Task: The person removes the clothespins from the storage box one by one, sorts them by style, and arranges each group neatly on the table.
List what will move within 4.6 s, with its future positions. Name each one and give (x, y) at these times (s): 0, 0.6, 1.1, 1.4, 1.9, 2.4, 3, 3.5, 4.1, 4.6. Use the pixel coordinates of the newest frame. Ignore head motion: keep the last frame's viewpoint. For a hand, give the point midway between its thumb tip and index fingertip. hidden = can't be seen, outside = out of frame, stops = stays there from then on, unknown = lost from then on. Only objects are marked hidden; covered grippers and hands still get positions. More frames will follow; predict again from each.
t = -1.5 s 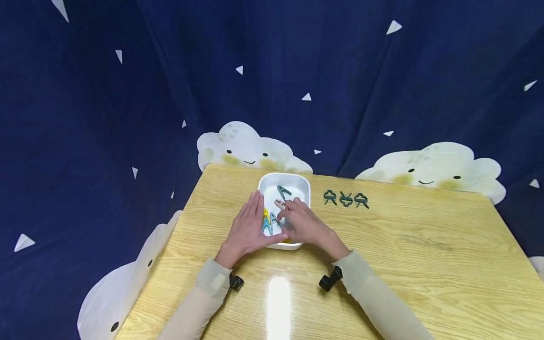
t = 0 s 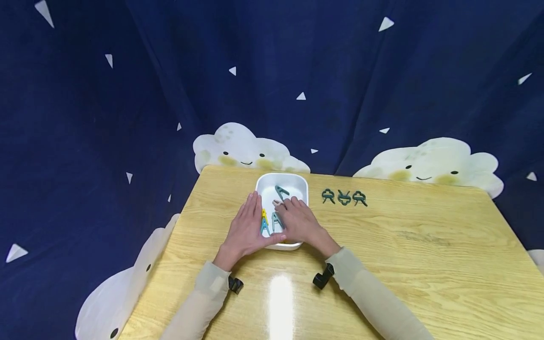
light blue clothespin: (276, 220) (276, 221) (277, 221) (276, 220) (277, 219) (277, 218) (286, 213) (298, 206) (315, 205) (325, 209)
right hand: (276, 222) (274, 224) (277, 224) (277, 222) (276, 221) (277, 220) (286, 217) (297, 210) (312, 208) (325, 212)

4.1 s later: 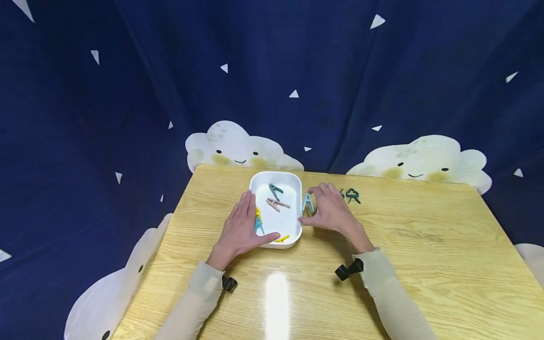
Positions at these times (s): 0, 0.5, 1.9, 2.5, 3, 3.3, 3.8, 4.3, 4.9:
light blue clothespin: (309, 203) (319, 207) (323, 210) stops
right hand: (306, 206) (319, 209) (322, 213) (318, 207) (302, 202) (287, 204) (281, 207) (284, 209) (281, 212)

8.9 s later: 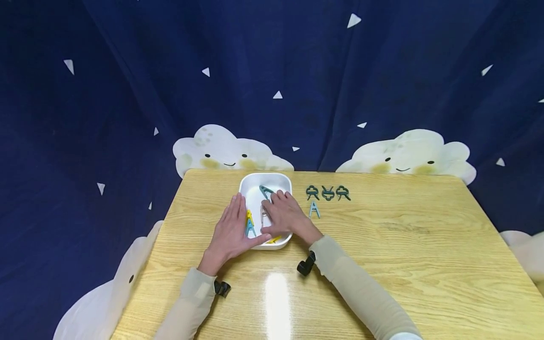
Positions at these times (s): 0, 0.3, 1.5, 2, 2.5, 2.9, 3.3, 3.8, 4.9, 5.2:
pale pink clothespin: (265, 216) (265, 216) (267, 214) (276, 211) (299, 205) (316, 207) (330, 208) stops
right hand: (264, 218) (265, 219) (266, 219) (276, 215) (299, 210) (318, 210) (329, 212) (330, 212) (326, 211) (310, 208)

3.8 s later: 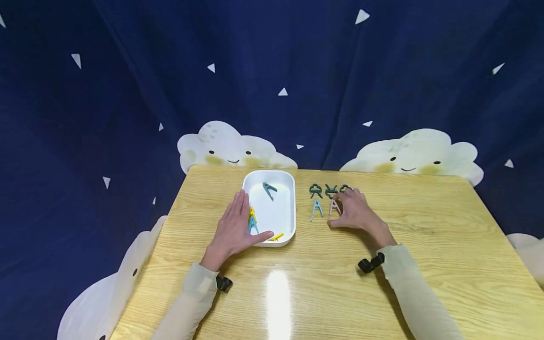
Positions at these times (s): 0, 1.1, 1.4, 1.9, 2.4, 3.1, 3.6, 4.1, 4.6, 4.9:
dark teal clothespin: (269, 189) (269, 189) (269, 189) (269, 189) (269, 189) (268, 189) (267, 189) (267, 196) (267, 205) (267, 210)
right hand: (333, 211) (329, 210) (314, 206) (288, 208) (274, 211) (276, 200) (276, 198) (277, 207) (277, 217) (275, 226)

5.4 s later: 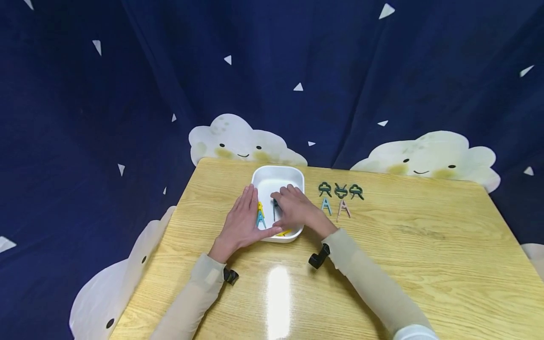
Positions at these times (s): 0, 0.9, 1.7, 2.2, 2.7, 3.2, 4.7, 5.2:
dark teal clothespin: (276, 207) (277, 206) (279, 207) (280, 205) (288, 200) (303, 198) (358, 208) (361, 209)
right hand: (275, 211) (278, 212) (279, 212) (279, 210) (287, 204) (302, 201) (357, 210) (359, 212)

